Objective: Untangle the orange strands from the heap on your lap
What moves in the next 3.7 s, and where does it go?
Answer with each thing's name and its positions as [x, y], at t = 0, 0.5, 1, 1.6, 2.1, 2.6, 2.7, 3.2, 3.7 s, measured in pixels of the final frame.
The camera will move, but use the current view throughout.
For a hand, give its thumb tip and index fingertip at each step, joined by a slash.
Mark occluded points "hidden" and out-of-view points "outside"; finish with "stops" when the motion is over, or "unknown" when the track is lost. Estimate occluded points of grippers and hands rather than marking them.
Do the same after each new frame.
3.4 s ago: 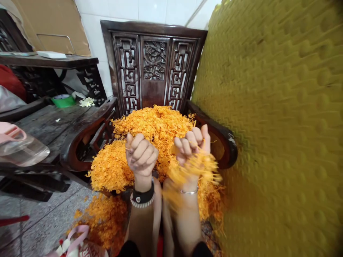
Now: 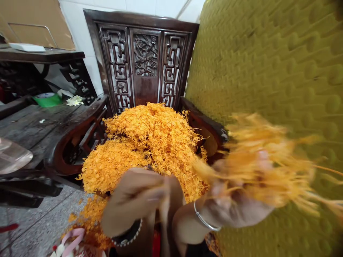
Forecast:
orange branching plastic sprig: hidden [249, 143] [182, 140] [181, 140] [177, 136] [187, 141] [188, 144] [199, 136] [191, 134]
handful of small orange plastic pieces: hidden [131, 141] [152, 158] [145, 140] [148, 147] [151, 153] [146, 154] [156, 144] [160, 149]

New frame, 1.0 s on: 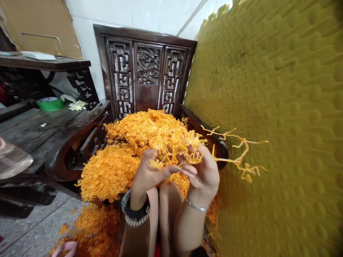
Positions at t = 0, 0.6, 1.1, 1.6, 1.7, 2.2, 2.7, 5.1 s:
orange branching plastic sprig: [185, 146] [184, 146] [180, 142] [190, 147] [191, 151] [201, 143] [194, 141] [176, 141]
handful of small orange plastic pieces: [155, 163] [150, 146] [153, 152] [156, 158] [151, 159] [160, 150] [164, 155] [153, 162]
left hand: [169, 163]/[167, 158] [155, 145]/[156, 153] [165, 150]/[166, 164] [152, 145]/[154, 167] [139, 143]/[141, 165] [161, 150]/[174, 158] [165, 156]/[168, 160] [149, 151]/[157, 156]
right hand: [195, 141]/[192, 149] [183, 144]/[185, 145] [167, 144]/[169, 150] [176, 145]/[179, 146] [184, 146]/[191, 144] [206, 139]/[195, 142] [174, 139]/[180, 135] [168, 134]/[161, 137]

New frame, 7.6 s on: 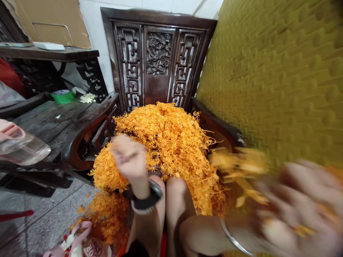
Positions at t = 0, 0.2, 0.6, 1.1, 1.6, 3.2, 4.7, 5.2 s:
orange branching plastic sprig: hidden [297, 197] [264, 164] [241, 152] [230, 149] [261, 171] [225, 162] [217, 152]
handful of small orange plastic pieces: hidden [87, 153] [156, 161] [114, 145] [107, 151] hidden hidden hidden
left hand: [120, 140]/[124, 152] [88, 157]/[106, 167] [168, 158]/[174, 169] [118, 140]/[119, 145] [111, 149]/[111, 149] [97, 157]/[98, 158] [216, 142]/[200, 140] [204, 135]/[195, 153]

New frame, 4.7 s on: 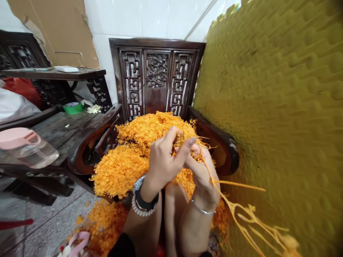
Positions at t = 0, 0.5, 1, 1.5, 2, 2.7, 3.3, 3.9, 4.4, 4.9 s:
orange branching plastic sprig: [203, 157] [200, 151] [204, 143] [188, 157] [190, 155] [199, 155] [193, 149] [184, 147] [205, 144] [258, 173]
handful of small orange plastic pieces: hidden hidden hidden [156, 146] [156, 144] [134, 149] [151, 151] [167, 152] [159, 146] [62, 173]
left hand: [195, 141]/[184, 141] [188, 137]/[184, 153] [149, 129]/[153, 155] [168, 137]/[160, 154] [167, 139]/[160, 158] [128, 133]/[134, 154] [147, 146]/[153, 163] [183, 148]/[180, 145] [151, 133]/[158, 142] [52, 162]/[66, 171]

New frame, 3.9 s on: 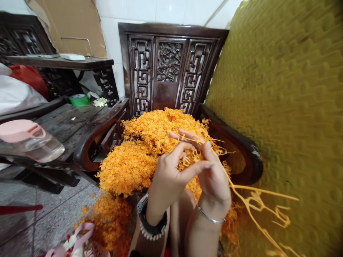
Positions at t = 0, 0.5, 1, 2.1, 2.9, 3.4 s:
orange branching plastic sprig: [209, 158] [237, 157] [320, 207] [247, 173] [254, 177] [259, 166]
handful of small orange plastic pieces: [185, 161] [177, 154] [63, 178] [190, 174] hidden hidden
left hand: [207, 159]/[200, 154] [169, 139]/[175, 148] [53, 165]/[68, 178] [194, 159]/[189, 171] [189, 140]/[184, 158] [157, 134]/[161, 139]
right hand: [205, 140]/[183, 133] [219, 137]/[222, 139] [327, 169]/[308, 182] [245, 142]/[249, 153] [237, 151]/[247, 156] [291, 154]/[267, 147]

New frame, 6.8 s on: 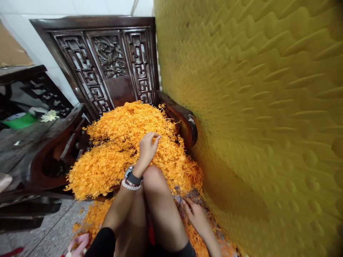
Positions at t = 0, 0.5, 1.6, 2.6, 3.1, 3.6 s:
orange branching plastic sprig: hidden hidden [191, 160] [242, 132] [274, 95] hidden
left hand: [160, 136]/[160, 138] [169, 123]/[171, 124] [154, 131]/[155, 122] unknown
right hand: [184, 200]/[179, 201] [172, 146]/[175, 136] [193, 137]/[198, 150] [243, 126]/[240, 144] unknown

